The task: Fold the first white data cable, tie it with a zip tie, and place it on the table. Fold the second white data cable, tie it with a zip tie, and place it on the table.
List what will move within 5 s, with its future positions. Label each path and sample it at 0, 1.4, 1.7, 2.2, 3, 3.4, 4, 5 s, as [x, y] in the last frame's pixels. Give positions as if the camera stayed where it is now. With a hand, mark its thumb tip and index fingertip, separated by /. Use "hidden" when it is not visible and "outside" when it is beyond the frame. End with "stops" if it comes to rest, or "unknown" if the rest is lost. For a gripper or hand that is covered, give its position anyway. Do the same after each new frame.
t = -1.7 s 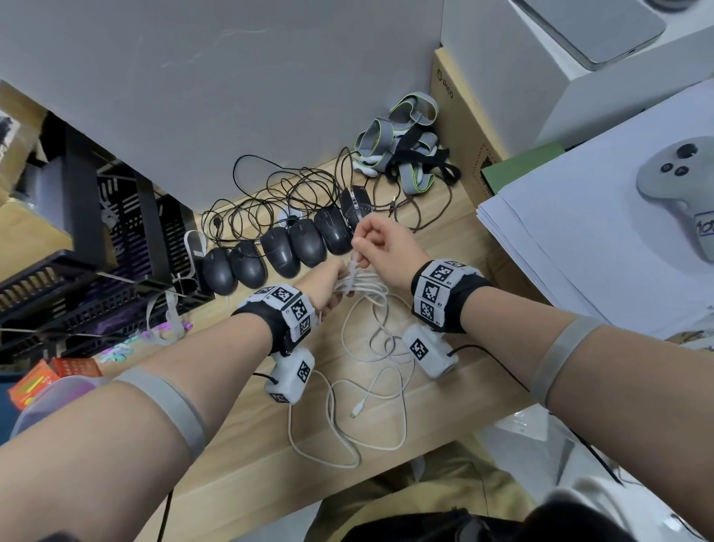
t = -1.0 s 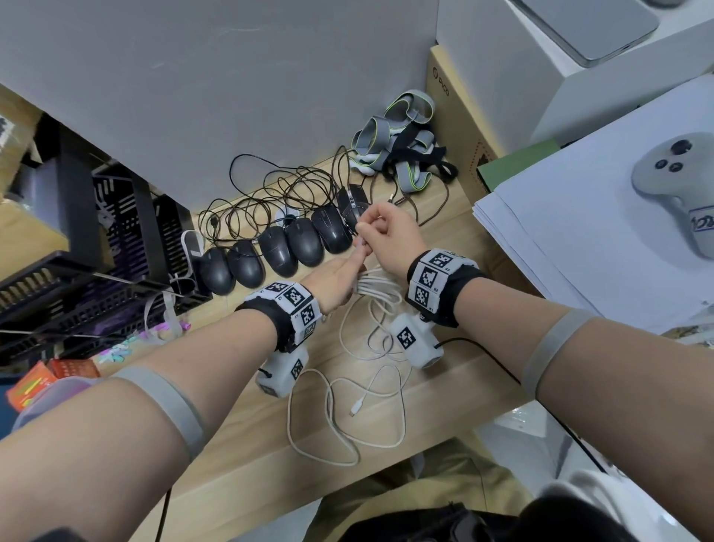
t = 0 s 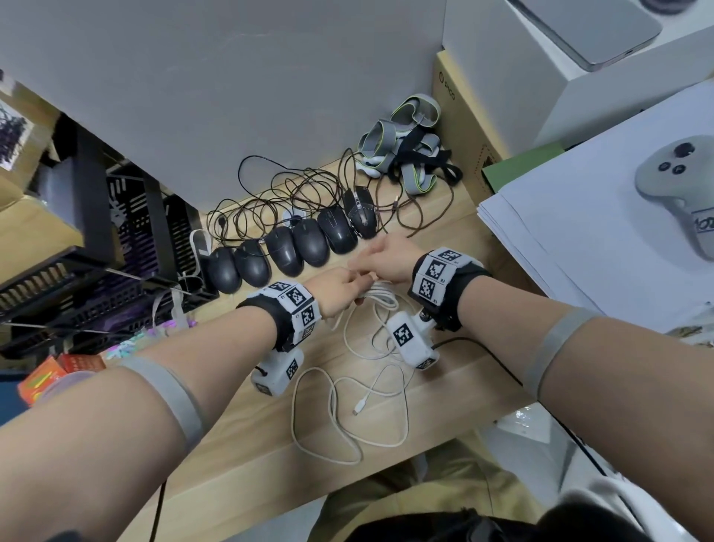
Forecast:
white data cable: [368, 293] [357, 273] [385, 217] [471, 218] [421, 280] stops
white data cable: [354, 397] [354, 397] [354, 397] [354, 397] [356, 384] [338, 380] stops
white zip tie: [366, 266] [377, 255] [383, 233] [452, 239] [439, 267] stops
left hand: [372, 272]/[360, 301] [363, 271]/[349, 299] [393, 252]/[379, 260] [457, 261]/[440, 251] [341, 325]/[336, 320] [341, 316]/[345, 309] [341, 296]/[339, 297] [294, 243]/[302, 229]
right hand: [351, 262]/[359, 268] [378, 254]/[380, 250] [428, 290]/[425, 294] [444, 317]/[441, 319] [404, 343]/[402, 342] [344, 275]/[346, 280] [357, 243]/[360, 248] [323, 274]/[327, 290]

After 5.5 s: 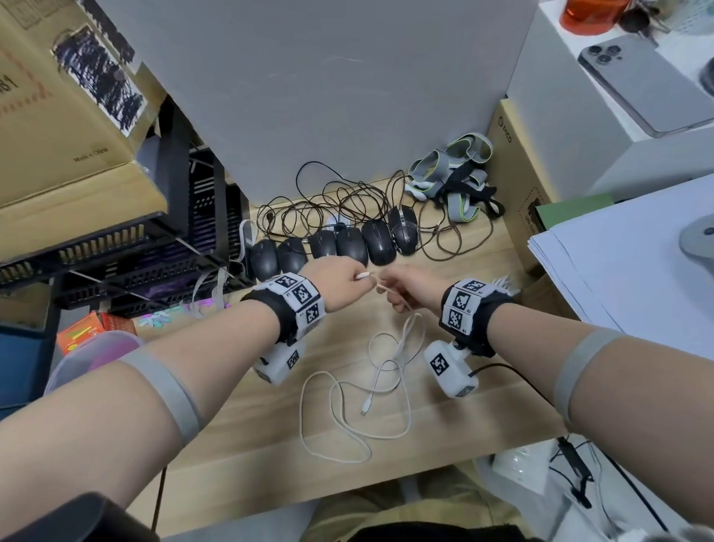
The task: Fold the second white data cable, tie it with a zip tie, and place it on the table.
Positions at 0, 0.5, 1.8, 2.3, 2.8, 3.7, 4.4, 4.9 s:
white data cable: [365, 387] [367, 386] [374, 377] [378, 373] [374, 388] [373, 385] [386, 369] [370, 387]
left hand: [374, 275]/[351, 290] [368, 256]/[359, 274] [293, 132]/[303, 173] [270, 118]/[284, 160] [330, 166]/[332, 204] [371, 235]/[361, 257] [380, 243]/[359, 268] [356, 226]/[365, 259]
right hand: [376, 278]/[378, 291] [375, 270]/[374, 287] [408, 311]/[412, 320] [407, 337]/[421, 299] [347, 285]/[345, 300] [360, 277]/[380, 290] [419, 241]/[422, 252] [358, 295]/[361, 296]

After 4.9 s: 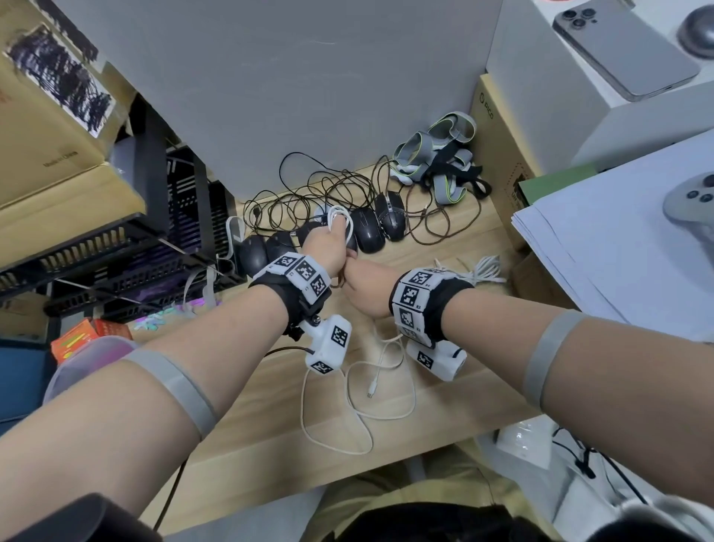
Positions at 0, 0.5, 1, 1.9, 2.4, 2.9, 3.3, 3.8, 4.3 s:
white data cable: [363, 374] [348, 320] [357, 244] [343, 237] [341, 234] [323, 221] [342, 249] [329, 248] [333, 243]
left hand: [339, 214]/[351, 247] [307, 197]/[317, 225] [387, 250]/[354, 268] [335, 203]/[353, 239] [357, 223]/[354, 242] [332, 225]/[335, 227] [372, 254]/[343, 273] [359, 238]/[336, 263] [340, 219]/[337, 237]
right hand: [346, 284]/[349, 285] [345, 328]/[355, 343] [362, 262]/[382, 272] [348, 284]/[355, 297] [360, 281]/[355, 293] [365, 336]/[373, 349] [358, 267]/[366, 283] [381, 235]/[387, 259] [342, 294]/[342, 301]

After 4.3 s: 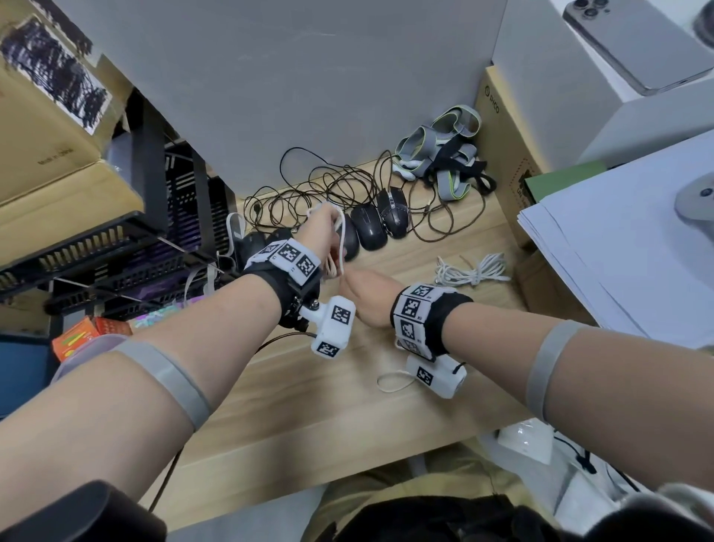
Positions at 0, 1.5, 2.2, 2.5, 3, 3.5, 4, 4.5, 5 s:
white data cable: [335, 241] [332, 238] [344, 237] [341, 235] [347, 244] [360, 253] [350, 236] [343, 235] [351, 253]
left hand: [341, 217]/[339, 236] [356, 245]/[335, 259] [349, 216]/[347, 236] [368, 263]/[354, 255] [356, 260]/[354, 264] [384, 266]/[358, 284] [378, 229]/[361, 260] [363, 242]/[358, 255] [384, 262]/[349, 284]
right hand: [344, 293]/[344, 299] [386, 252]/[379, 263] [350, 305]/[360, 318] [348, 302]/[354, 314] [371, 296]/[387, 304] [395, 241]/[397, 248] [366, 277]/[358, 296] [354, 286]/[352, 291] [356, 279]/[378, 287]

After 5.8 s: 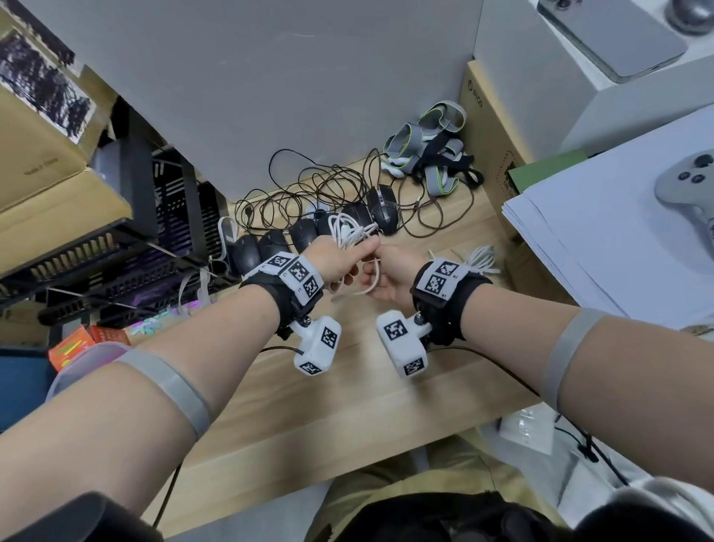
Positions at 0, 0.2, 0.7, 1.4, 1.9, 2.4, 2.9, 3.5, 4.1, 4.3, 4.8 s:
white data cable: [348, 240] [343, 236] [350, 241] [343, 244] [353, 252] [360, 258] [379, 278] [401, 291] [366, 274] [366, 269] [368, 285]
white zip tie: hidden hidden hidden hidden hidden hidden hidden [427, 304] [403, 305] [380, 292] [374, 246]
left hand: [376, 233]/[357, 268] [377, 228]/[360, 255] [384, 233]/[360, 266] [364, 254]/[358, 256] [376, 252]/[361, 263] [367, 288]/[362, 296] [389, 295]/[376, 303] [405, 289]/[388, 312] [369, 270]/[359, 295] [371, 265]/[360, 290] [382, 264]/[378, 299]
right hand: [369, 246]/[360, 258] [363, 245]/[354, 257] [372, 253]/[358, 255] [379, 250]/[374, 261] [377, 265]/[375, 274] [352, 258]/[358, 268] [382, 254]/[391, 256] [441, 271]/[435, 279] [408, 306]/[409, 308] [381, 278]/[383, 288] [381, 263]/[381, 263]

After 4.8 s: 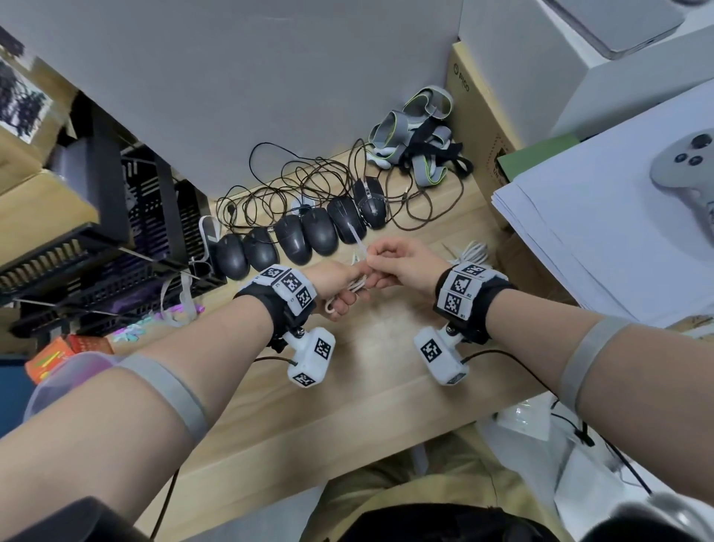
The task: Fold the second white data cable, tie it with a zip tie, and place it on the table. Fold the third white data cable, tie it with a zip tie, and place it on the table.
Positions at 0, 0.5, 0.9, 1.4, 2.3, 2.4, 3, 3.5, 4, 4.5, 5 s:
white data cable: [355, 283] [363, 276] [376, 277] [376, 278] [384, 289] [383, 286] [380, 272] [359, 274] [367, 269] [350, 265] [356, 262]
white zip tie: [359, 242] [364, 242] [376, 235] [385, 262] [384, 252] [386, 243] [401, 228] [395, 291] [377, 302] [372, 225] [379, 291]
left hand: [369, 260]/[366, 297] [362, 262]/[365, 274] [372, 261]/[369, 270] [371, 248]/[377, 265] [380, 263]/[381, 288] [376, 257]/[377, 284] [370, 247]/[366, 279] [371, 290]/[355, 298] [380, 285]/[366, 296] [359, 277]/[351, 284] [361, 281]/[347, 287]
right hand: [367, 260]/[368, 260] [366, 256]/[367, 252] [378, 252]/[378, 247] [387, 263]/[387, 268] [381, 272]/[382, 260] [381, 268]/[384, 258] [405, 242]/[402, 236] [405, 318]/[413, 305] [386, 305]/[381, 302] [380, 245]/[378, 248] [361, 279]/[363, 284]

